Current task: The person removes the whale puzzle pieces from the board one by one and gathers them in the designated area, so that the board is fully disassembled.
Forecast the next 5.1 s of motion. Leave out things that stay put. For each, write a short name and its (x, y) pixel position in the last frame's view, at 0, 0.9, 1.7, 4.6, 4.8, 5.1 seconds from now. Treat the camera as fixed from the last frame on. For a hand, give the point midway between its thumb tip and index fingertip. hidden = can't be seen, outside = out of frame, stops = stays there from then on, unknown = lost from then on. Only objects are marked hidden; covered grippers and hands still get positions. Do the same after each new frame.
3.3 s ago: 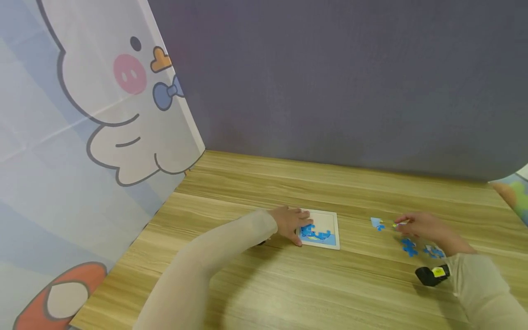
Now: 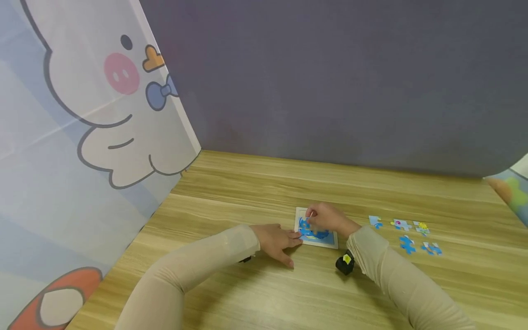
blue whale puzzle piece with white curve: (305, 224) (328, 225) (355, 231) hidden (386, 242) (386, 242)
right hand: (309, 224) (333, 223) (362, 231) unknown

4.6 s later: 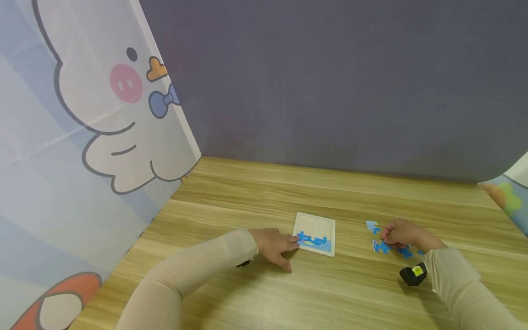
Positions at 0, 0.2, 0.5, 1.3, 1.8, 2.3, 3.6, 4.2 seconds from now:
left hand: (297, 263) (297, 263) (298, 262) (306, 236) (307, 240) (309, 241) (314, 249) (313, 249)

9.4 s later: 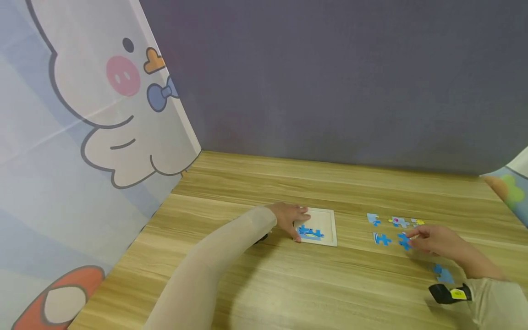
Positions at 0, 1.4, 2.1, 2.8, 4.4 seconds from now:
blue whale belly edge puzzle piece: (315, 235) (315, 235) (314, 235) (315, 234) (338, 240)
right hand: (414, 244) (321, 237) (322, 242) (321, 239) (347, 241)

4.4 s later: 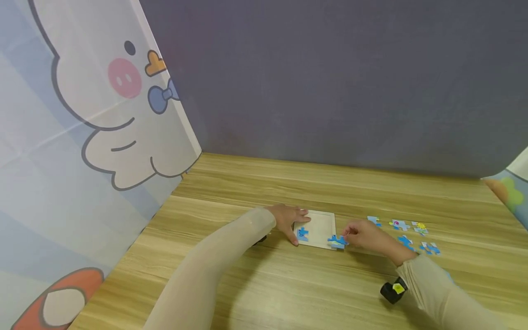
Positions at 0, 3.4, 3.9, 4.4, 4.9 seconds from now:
blue whale belly edge puzzle piece: (337, 242) (417, 271) stops
right hand: (346, 243) (412, 236) (378, 225) (352, 226) (322, 236)

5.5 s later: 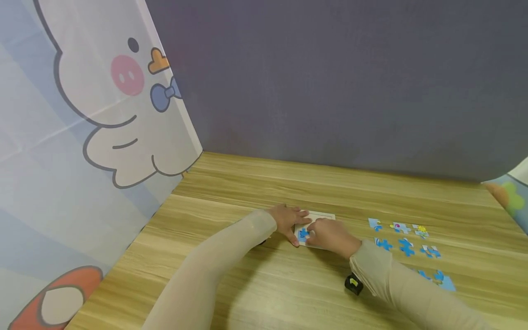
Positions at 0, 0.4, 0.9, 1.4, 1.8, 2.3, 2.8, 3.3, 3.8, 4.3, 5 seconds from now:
blue and lavender corner puzzle piece: (303, 235) (303, 235) (304, 234) (302, 234) (307, 230) (318, 232) (336, 241) (358, 253) (381, 265) (393, 270) hidden
right hand: (309, 244) (309, 246) (309, 242) (309, 240) (313, 236) (321, 232) (338, 239) (361, 251) (384, 264) (395, 269) unknown

